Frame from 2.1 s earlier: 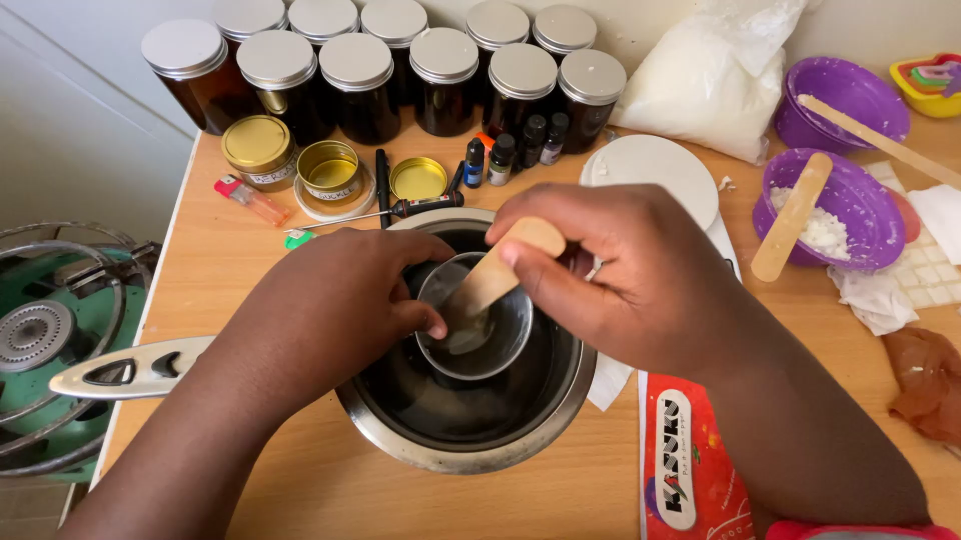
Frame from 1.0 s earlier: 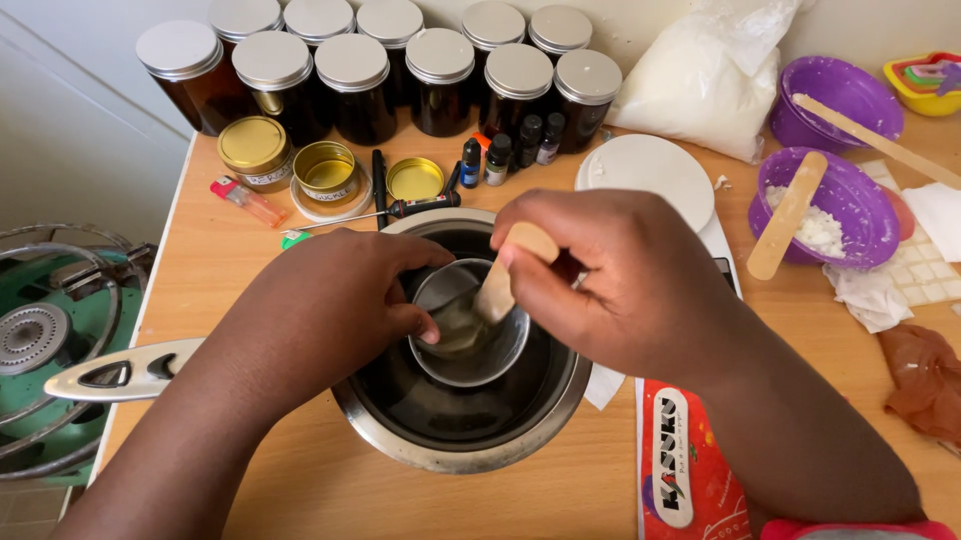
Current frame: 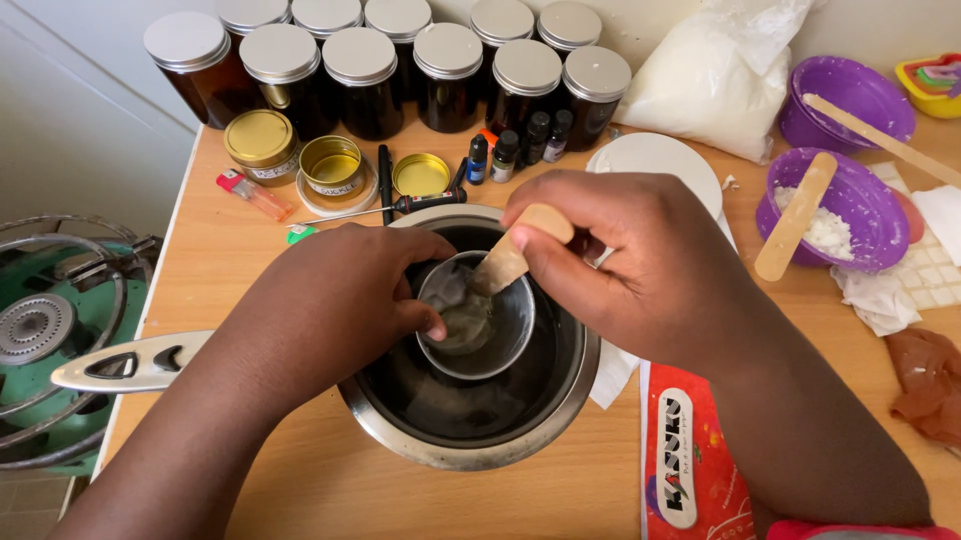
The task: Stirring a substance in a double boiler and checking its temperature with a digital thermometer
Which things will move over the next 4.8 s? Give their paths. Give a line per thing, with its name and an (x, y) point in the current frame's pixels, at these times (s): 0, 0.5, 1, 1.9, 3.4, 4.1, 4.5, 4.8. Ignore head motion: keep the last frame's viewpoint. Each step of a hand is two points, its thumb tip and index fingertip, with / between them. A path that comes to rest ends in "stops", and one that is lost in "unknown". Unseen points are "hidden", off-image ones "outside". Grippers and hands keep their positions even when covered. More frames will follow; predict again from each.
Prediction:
wooden stirring stick: (517, 251) (504, 277) (514, 259) (502, 293) (510, 272) (500, 286) (497, 293) (503, 284)
right hand: (519, 232)/(515, 240) (507, 255)/(499, 266) (516, 237)/(508, 246) (501, 283)/(488, 277) (506, 259)/(501, 251) (498, 276)/(486, 267) (496, 278)/(486, 276) (503, 274)/(490, 266)

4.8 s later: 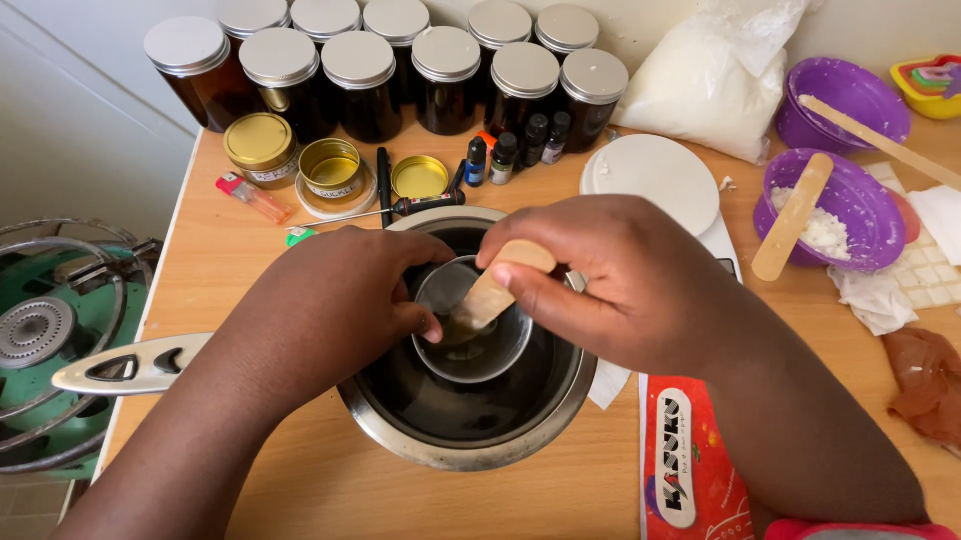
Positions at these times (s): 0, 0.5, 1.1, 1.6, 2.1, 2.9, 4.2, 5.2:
wooden stirring stick: (500, 283) (496, 293) (518, 260) (497, 277) (488, 287) (487, 294) (514, 260) (487, 311)
right hand: (499, 274)/(487, 266) (492, 285)/(480, 276) (517, 247)/(508, 243) (502, 265)/(489, 260) (489, 276)/(475, 265) (484, 287)/(470, 275) (517, 237)/(509, 242) (487, 303)/(472, 289)

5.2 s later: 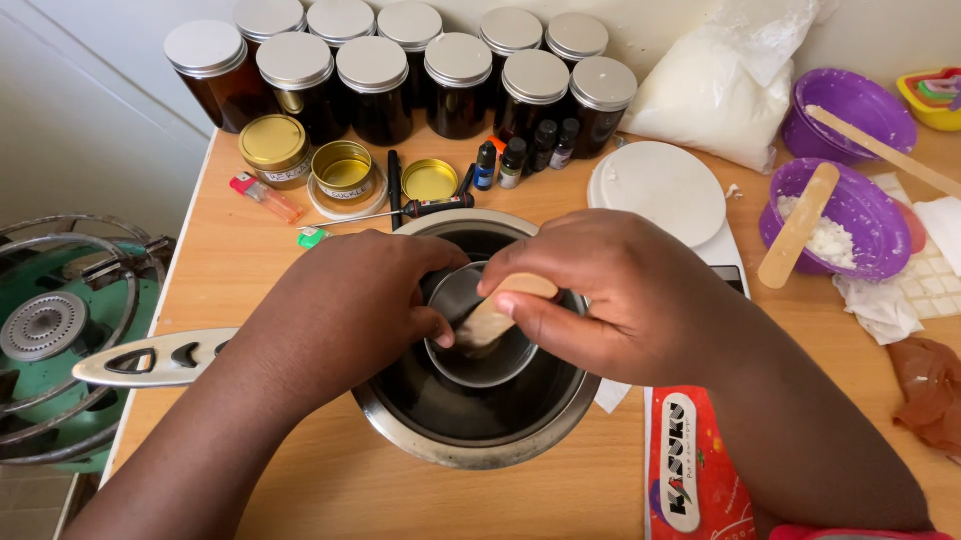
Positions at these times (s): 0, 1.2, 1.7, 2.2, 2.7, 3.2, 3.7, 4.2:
wooden stirring stick: (500, 310) (530, 273) (505, 305) (523, 290) (517, 302) (508, 330) (520, 314) (509, 325)
right hand: (501, 302)/(485, 289) (528, 255)/(518, 257) (506, 294)/(491, 281) (520, 276)/(510, 272) (521, 300)/(499, 291) (514, 339)/(486, 336) (522, 317)/(507, 318) (524, 332)/(501, 334)

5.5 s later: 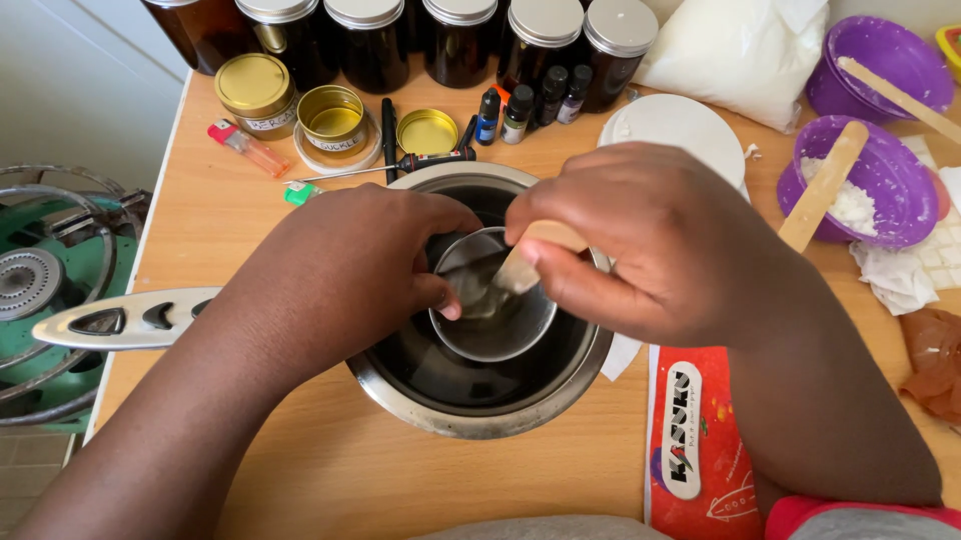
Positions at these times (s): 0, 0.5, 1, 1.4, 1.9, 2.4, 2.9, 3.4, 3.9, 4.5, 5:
wooden stirring stick: (533, 256) (534, 244) (537, 223) (524, 244) (517, 257) (541, 237) (533, 245) (540, 238) stops
left hand: (447, 312)/(463, 254) (444, 311)/(472, 248) (442, 308)/(469, 251) (448, 319)/(482, 246) (445, 316)/(473, 251) (445, 315)/(476, 245) (447, 309)/(471, 254) (451, 259)/(471, 218) (452, 273)/(475, 225) (450, 285)/(476, 238) (441, 273)/(502, 208)
right hand: (529, 243)/(523, 242) (529, 228)/(526, 235) (543, 208)/(527, 201) (529, 232)/(509, 222) (521, 248)/(501, 239) (541, 222)/(527, 218) (539, 232)/(519, 221) (546, 225)/(528, 218) (547, 228)/(526, 217) stops

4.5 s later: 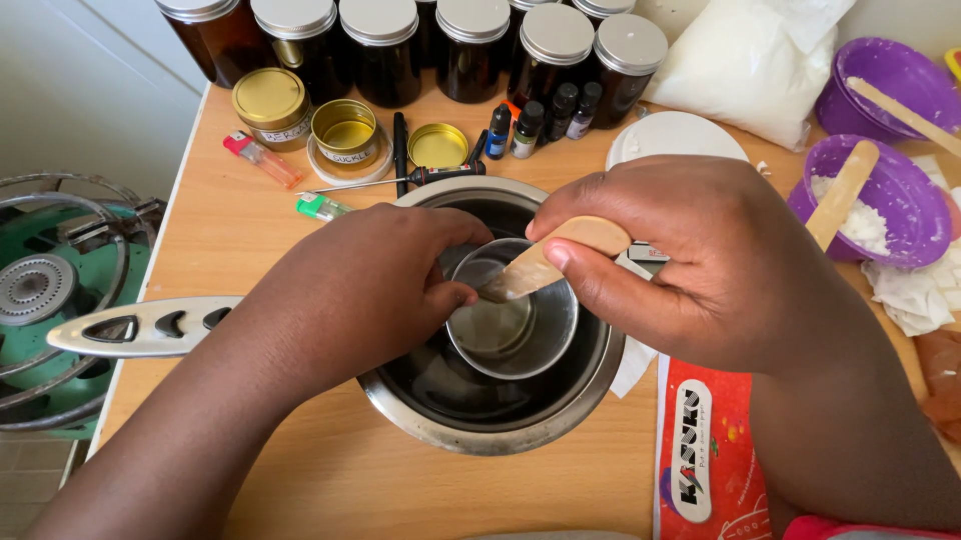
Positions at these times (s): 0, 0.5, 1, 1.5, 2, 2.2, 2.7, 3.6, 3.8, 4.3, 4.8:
small metal cup: (512, 309) (512, 299) (513, 295) (509, 283) (511, 285) (511, 286) (510, 278) (506, 289) stops
left hand: (460, 298)/(486, 252) (451, 285)/(512, 222) (458, 279)/(494, 205) (440, 269)/(492, 202) (461, 262)/(487, 204) (451, 267)/(502, 211) (520, 318)/(498, 218) (507, 369)/(492, 231) (502, 369)/(495, 229) (501, 371)/(493, 216) (495, 373)/(498, 216)
right hand: (555, 251)/(537, 238) (559, 248)/(542, 237) (557, 246)/(540, 235) (552, 248)/(535, 234) (551, 253)/(535, 234) (550, 253)/(535, 234) (556, 255)/(540, 237) (548, 260)/(533, 245) (547, 259)/(535, 245) (554, 232)/(532, 230) (569, 235)/(549, 238)

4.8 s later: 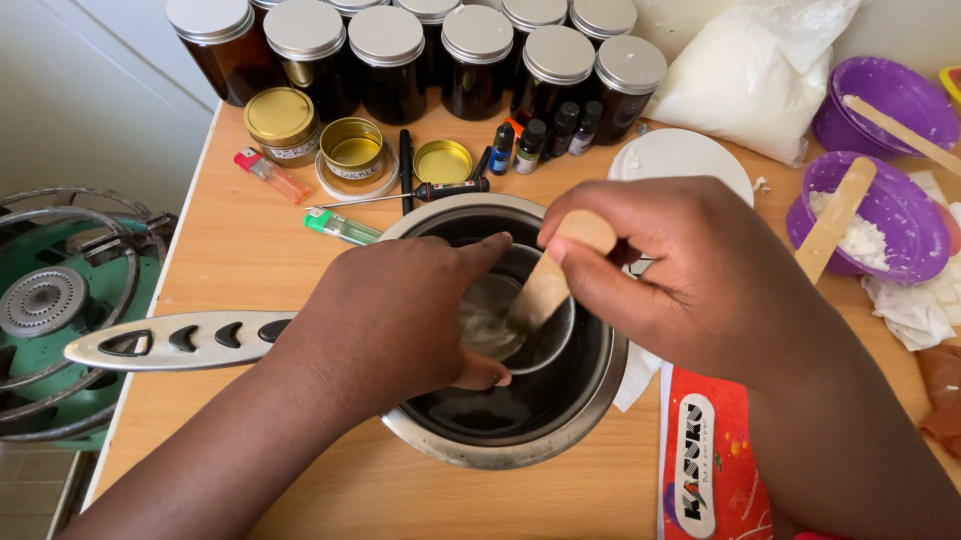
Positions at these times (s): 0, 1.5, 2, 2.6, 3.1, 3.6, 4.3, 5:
wooden stirring stick: (559, 272) (543, 280) (557, 259) (557, 261) (535, 275) (533, 265) (543, 244) (546, 257)
left hand: (499, 387)/(502, 232) (498, 387)/(503, 241) (503, 375)/(479, 261) (507, 373)/(479, 250) (490, 378)/(472, 251) (488, 383)/(496, 224) (450, 259)/(461, 251) (459, 286)/(485, 265)
right hand: (571, 254)/(552, 256) (548, 275)/(524, 260) (564, 239)/(549, 238) (564, 244)/(546, 241) (547, 262)/(526, 250) (535, 266)/(521, 249) (554, 233)/(541, 220) (563, 228)/(553, 237)

